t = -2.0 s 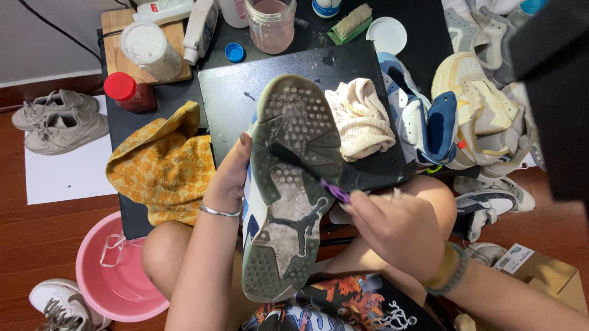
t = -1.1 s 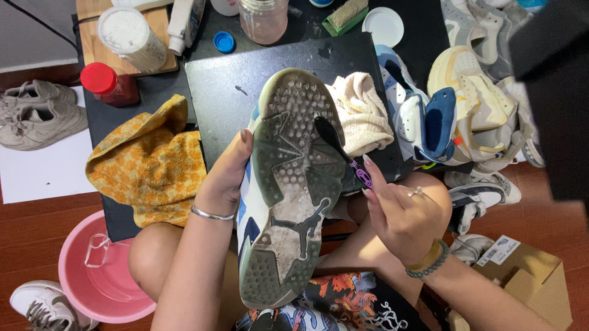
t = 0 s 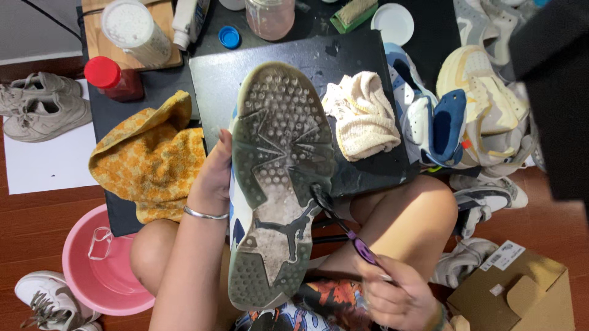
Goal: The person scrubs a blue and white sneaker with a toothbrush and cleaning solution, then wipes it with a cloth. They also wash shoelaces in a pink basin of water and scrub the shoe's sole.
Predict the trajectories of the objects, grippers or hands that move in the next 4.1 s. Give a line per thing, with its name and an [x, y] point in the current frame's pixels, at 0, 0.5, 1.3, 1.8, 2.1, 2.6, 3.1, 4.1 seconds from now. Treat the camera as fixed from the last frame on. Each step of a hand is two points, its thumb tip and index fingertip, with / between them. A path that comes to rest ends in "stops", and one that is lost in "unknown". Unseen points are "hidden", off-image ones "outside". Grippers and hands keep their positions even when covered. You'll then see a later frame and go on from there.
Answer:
blue and white sneaker with grey-green sole: [279, 186] [281, 185] [271, 160] [272, 151] [282, 147] [274, 146] [278, 165] [270, 193]
purple and black toothbrush: [354, 239] [375, 42] [335, 12] outside [327, 9] [332, 18] [325, 168] [326, 205]
left hand: [218, 130]/[269, 120] [227, 122]/[266, 111] [218, 105]/[249, 100] [220, 93]/[255, 86] [228, 87]/[261, 82] [225, 86]/[259, 79] [215, 87]/[266, 83] [220, 113]/[267, 111]
right hand: [373, 257]/[383, 277] [397, 94]/[394, 82] outside outside/[338, 1] outside/[347, 13] [372, 20]/[362, 33] [355, 183]/[346, 159] [341, 231]/[344, 220]

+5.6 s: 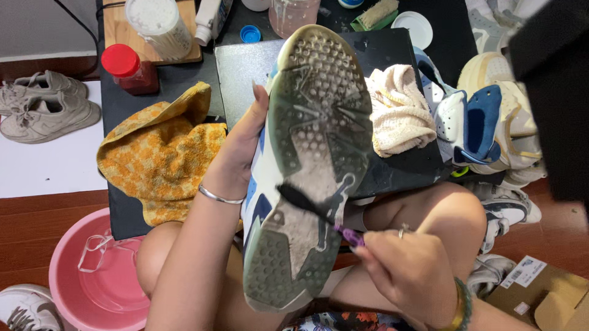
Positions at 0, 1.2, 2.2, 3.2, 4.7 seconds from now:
blue and white sneaker with grey-green sole: [306, 170] [307, 175] [316, 182] [308, 174] [274, 147]
purple and black toothbrush: [344, 232] [376, 197] [394, 162] [390, 181] hidden
left hand: [257, 87]/[315, 91] [257, 97]/[312, 99] [277, 109]/[323, 111] [257, 96]/[313, 101] [210, 100]/[253, 91]
right hand: [362, 250]/[371, 243] [392, 216]/[400, 214] [412, 186]/[417, 184] [404, 202]/[413, 200] outside

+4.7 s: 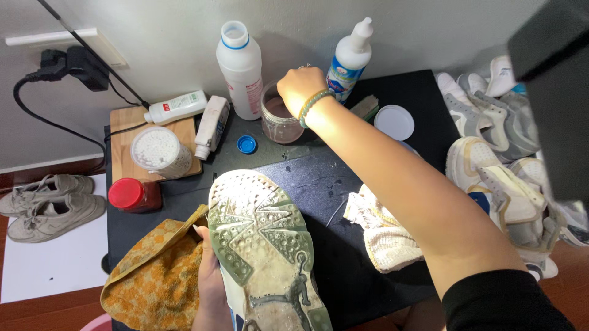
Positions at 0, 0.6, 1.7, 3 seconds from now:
blue and white sneaker with grey-green sole: [267, 271] [264, 260] [290, 247] [263, 281]
purple and black toothbrush: hidden [316, 103] [384, 244] outside
left hand: [200, 230]/[242, 214] [189, 231]/[220, 204] [204, 219]/[244, 187] outside/[184, 286]
right hand: [294, 93]/[294, 93] [330, 103]/[331, 103] [419, 260]/[408, 247] outside

